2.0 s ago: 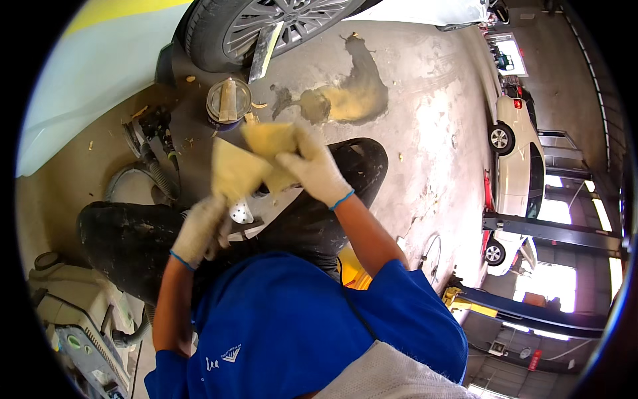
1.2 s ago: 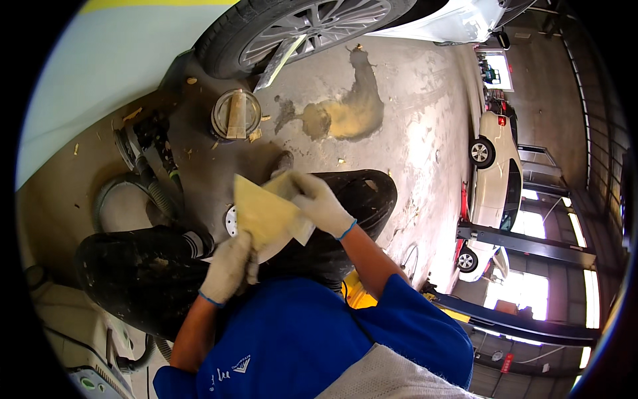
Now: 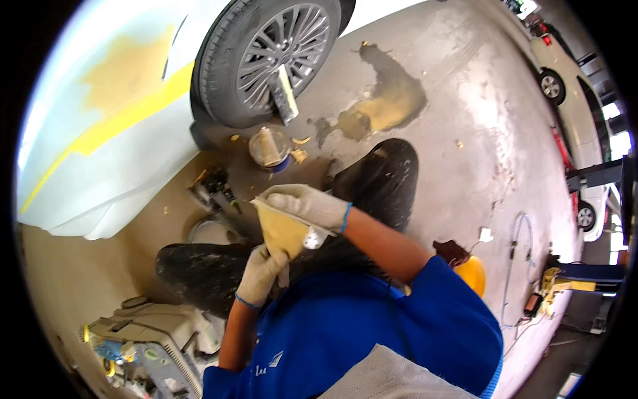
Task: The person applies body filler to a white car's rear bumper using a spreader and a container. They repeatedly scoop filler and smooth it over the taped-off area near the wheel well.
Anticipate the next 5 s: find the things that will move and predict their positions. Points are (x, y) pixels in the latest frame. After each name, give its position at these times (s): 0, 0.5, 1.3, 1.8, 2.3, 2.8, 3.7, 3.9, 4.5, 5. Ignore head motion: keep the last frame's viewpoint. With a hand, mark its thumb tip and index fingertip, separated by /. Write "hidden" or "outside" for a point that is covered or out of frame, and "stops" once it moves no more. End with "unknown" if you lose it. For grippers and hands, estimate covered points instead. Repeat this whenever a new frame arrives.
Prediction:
wide putty knife with handle: (280, 231) (259, 227) (241, 206) (252, 203) (228, 196) (248, 198) (222, 227) (186, 253) (240, 297) outside
rectangular yellowish filler spreader: (284, 212) (301, 185) (301, 201) (303, 185) (296, 246) (289, 225) (271, 223) (281, 217) (271, 207) (272, 204)
left hand: (284, 254)/(290, 257) (269, 247)/(271, 253) (242, 223)/(258, 237) (264, 222)/(268, 218) (251, 213)/(236, 199) (282, 226)/(268, 207) (234, 249)/(238, 245) (202, 270)/(205, 266) (243, 322)/(235, 312) (141, 388)/(138, 386)
right hand: (268, 201)/(261, 201) (306, 171)/(301, 163) (307, 180)/(299, 166) (308, 175)/(304, 165) (292, 228)/(281, 217) (288, 210)/(280, 200) (271, 214)/(265, 209) (280, 207)/(276, 203) (266, 194)/(263, 187) (270, 191)/(264, 187)

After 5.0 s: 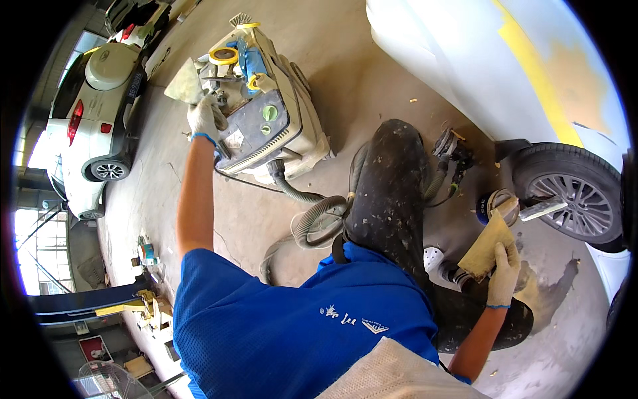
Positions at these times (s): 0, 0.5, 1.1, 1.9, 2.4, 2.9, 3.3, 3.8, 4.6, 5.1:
wide putty knife with handle: (187, 87) hidden hidden hidden (352, 22) (507, 263) (488, 259) (533, 202) (527, 184) (528, 174)
rectangular yellowish filler spreader: (487, 246) (486, 246) (486, 255) (494, 253) (506, 248) (516, 227) (482, 240) (522, 177) (515, 174) (516, 168)
white and yellow squeeze tube: hidden hidden hidden hidden (407, 66) (480, 311) (465, 305) (514, 255) (533, 215) (533, 206)
left hand: (214, 97)/(214, 93) (323, 46)/(319, 32) (391, 101)/(393, 84) (370, 95)/(374, 81) (347, 72)/(359, 60) (478, 289)/(493, 276) (461, 285)/(466, 270) (515, 226)/(516, 212) (528, 208)/(521, 203) (526, 205)/(523, 195)
right hand: (501, 245)/(500, 235) (496, 248)/(499, 243) (495, 257)/(497, 250) (502, 255)/(503, 247) (515, 245)/(514, 236) (518, 262)/(516, 248) (500, 270)/(493, 256) (543, 251)/(527, 246) (533, 223)/(534, 213) (553, 334)/(549, 314)

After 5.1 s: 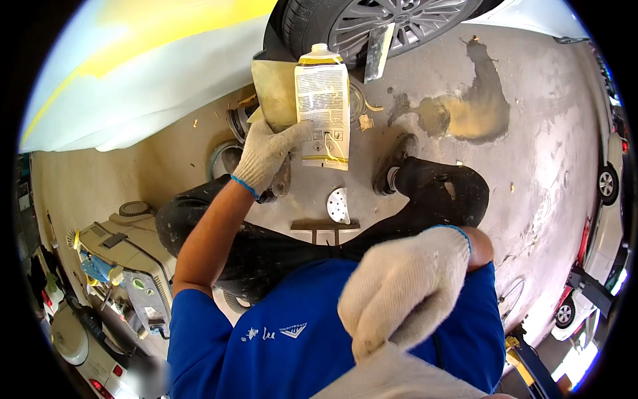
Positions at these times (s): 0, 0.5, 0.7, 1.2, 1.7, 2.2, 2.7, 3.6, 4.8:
wide putty knife with handle: (276, 98) (281, 96) (282, 92) (286, 88) (292, 84) (289, 78) (289, 84) (295, 83) (290, 81)
rectangular yellowish filler spreader: (255, 118) (261, 114) (259, 109) (259, 104) (263, 98) (259, 88) (261, 82) stops
white and yellow squeeze tube: (322, 110) (328, 111) (329, 104) (341, 81) (371, 57) (351, 53) (342, 75) (347, 83) (333, 76)
left hand: (309, 127)/(302, 116) (314, 124)/(311, 122) (315, 119)/(313, 114) (322, 121)/(317, 113) (315, 115)/(310, 110) (315, 106)/(315, 109) (327, 117)/(324, 118) (324, 124)/(322, 126) (323, 120)/(319, 121)
right hand: (404, 362)/(359, 353) (397, 200)/(374, 187) (367, 121)/(376, 118) (340, 134)/(338, 134) (353, 102)/(343, 96) (344, 105)/(337, 104) (329, 139)/(333, 143) (329, 141)/(329, 148) (328, 126)/(325, 114)

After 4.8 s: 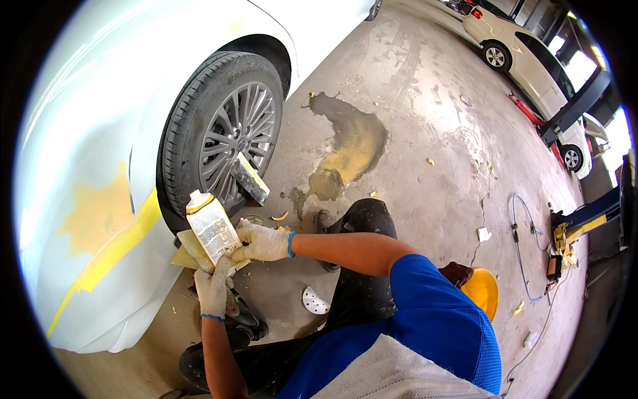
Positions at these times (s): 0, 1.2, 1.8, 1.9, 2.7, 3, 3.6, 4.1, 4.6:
white and yellow squeeze tube: (213, 229) (229, 230) (221, 234) (224, 232) (228, 238) (221, 242) (225, 246) (229, 251) (230, 258)
right hand: (232, 259)/(228, 253) (231, 267)/(219, 244) (231, 254)/(226, 252) (231, 254)/(226, 251) (238, 261)/(229, 254) (234, 257)/(234, 257) (240, 257)/(234, 250) (243, 261)/(247, 256) (238, 261)/(242, 257)

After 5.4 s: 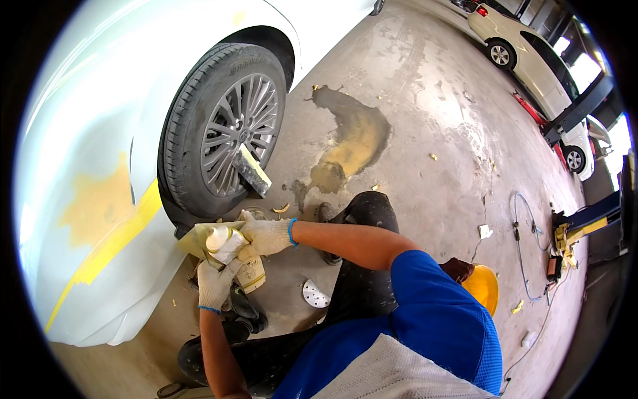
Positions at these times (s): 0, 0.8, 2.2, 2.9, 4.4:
rectangular yellowish filler spreader: (182, 245) (197, 249) (184, 253) (178, 254) (187, 252)
white and yellow squeeze tube: (235, 250) (234, 250) (231, 247) (230, 251) (243, 262)
left hand: (238, 261)/(235, 250) (237, 256)/(238, 246) (226, 251)/(227, 245) (223, 251)/(220, 243) (239, 261)/(235, 251)
right hand: (242, 255)/(238, 252) (240, 251)/(243, 245) (234, 252)/(237, 249) (234, 246)/(233, 240) (244, 256)/(244, 249)

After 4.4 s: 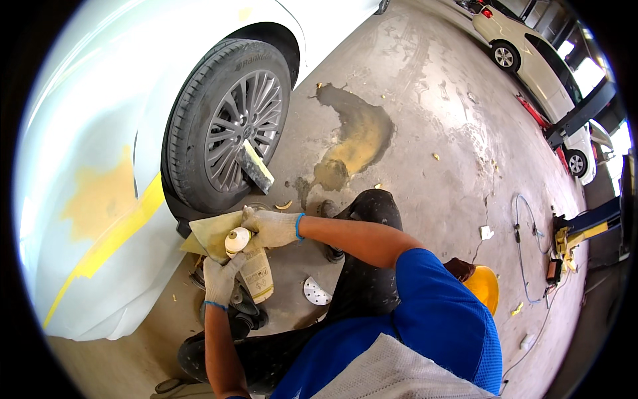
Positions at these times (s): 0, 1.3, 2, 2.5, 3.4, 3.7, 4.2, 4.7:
right hand: (249, 250)/(248, 244) (248, 248)/(244, 242) (247, 243)/(246, 235) (243, 247)/(243, 241) (238, 255)/(236, 250) (234, 254)/(233, 250) (238, 246)/(241, 238) (242, 239)/(239, 231)

